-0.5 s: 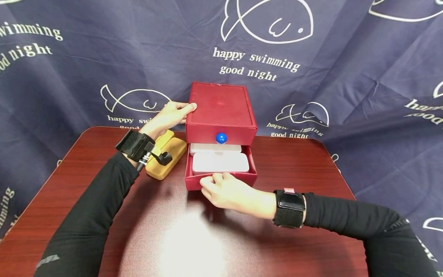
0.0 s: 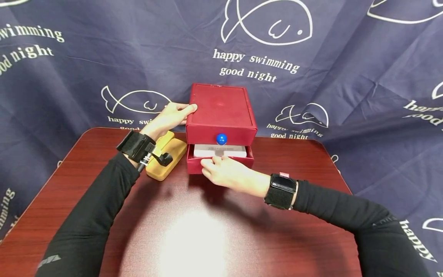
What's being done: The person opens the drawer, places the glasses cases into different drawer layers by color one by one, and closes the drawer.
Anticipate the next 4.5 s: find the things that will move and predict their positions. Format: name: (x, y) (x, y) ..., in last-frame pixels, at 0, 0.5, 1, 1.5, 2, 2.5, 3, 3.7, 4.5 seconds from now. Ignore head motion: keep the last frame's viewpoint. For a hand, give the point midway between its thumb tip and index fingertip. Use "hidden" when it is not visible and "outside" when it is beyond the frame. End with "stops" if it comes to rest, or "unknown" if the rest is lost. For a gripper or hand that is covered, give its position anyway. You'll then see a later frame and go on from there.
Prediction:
red drawer with blue knob: hidden (210, 166) (210, 166) (210, 166) (210, 166) (210, 166) (219, 165) (218, 166) (217, 179)
right hand: (209, 168) (207, 161) (206, 156) (208, 157) (211, 160) (209, 175) (209, 171) (206, 170) (206, 196)

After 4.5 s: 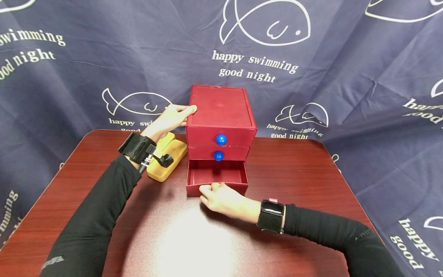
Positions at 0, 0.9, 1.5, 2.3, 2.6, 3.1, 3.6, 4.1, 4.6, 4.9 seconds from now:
red drawer with blue knob: (217, 179) (218, 192) stops
left hand: (192, 107) (192, 107) (193, 107) (181, 123) (172, 151) (168, 165) (164, 164) (170, 169) (169, 169) (166, 171)
right hand: (206, 196) (208, 224) (210, 226) (222, 160) (243, 115) (247, 110) (249, 117) stops

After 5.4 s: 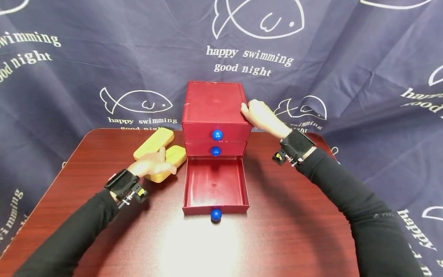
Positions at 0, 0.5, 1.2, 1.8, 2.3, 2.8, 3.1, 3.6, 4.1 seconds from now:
yellow glasses case: (166, 163) (160, 164) (178, 174) (208, 175) (214, 176) (217, 172) stops
left hand: (166, 164) (158, 167) (173, 182) (201, 181) (211, 181) (216, 176) (215, 174) (213, 170) (209, 173)

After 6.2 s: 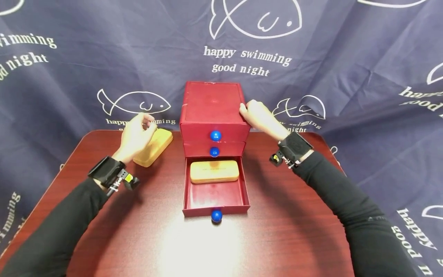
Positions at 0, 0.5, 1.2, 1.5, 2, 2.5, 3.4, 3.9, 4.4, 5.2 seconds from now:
yellow glasses case: (153, 148) (152, 148) (153, 148) (153, 147) (153, 148) (153, 150) (150, 158) (152, 158) (162, 169) (202, 186)
left hand: (149, 122) (151, 137) (153, 147) (152, 149) (150, 149) (150, 151) (150, 158) (152, 162) (161, 175) (202, 190)

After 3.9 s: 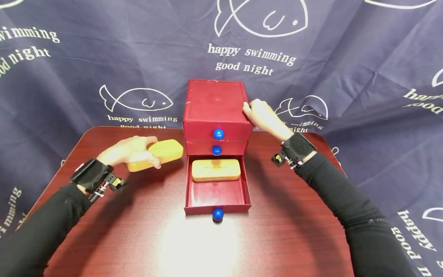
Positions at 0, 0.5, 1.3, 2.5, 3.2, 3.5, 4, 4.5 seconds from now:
yellow glasses case: (155, 155) (165, 167) (204, 185) (218, 187) (213, 189) (213, 190) (215, 190) (217, 191)
left hand: (154, 159) (163, 173) (205, 188) (216, 192) (212, 194) (210, 198) (211, 199) (214, 200)

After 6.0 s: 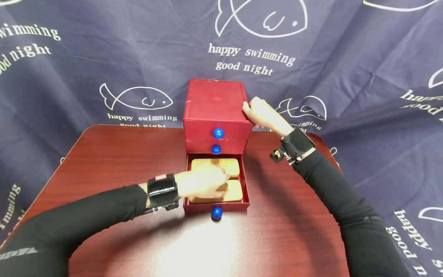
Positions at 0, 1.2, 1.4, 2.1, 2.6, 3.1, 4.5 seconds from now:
red drawer with blue knob: (217, 185) (216, 185) (216, 185) (217, 181) (216, 176) (214, 170) (215, 161)
left hand: (222, 193) (217, 216) (216, 216) (221, 203) (222, 191) (219, 180) (220, 162)

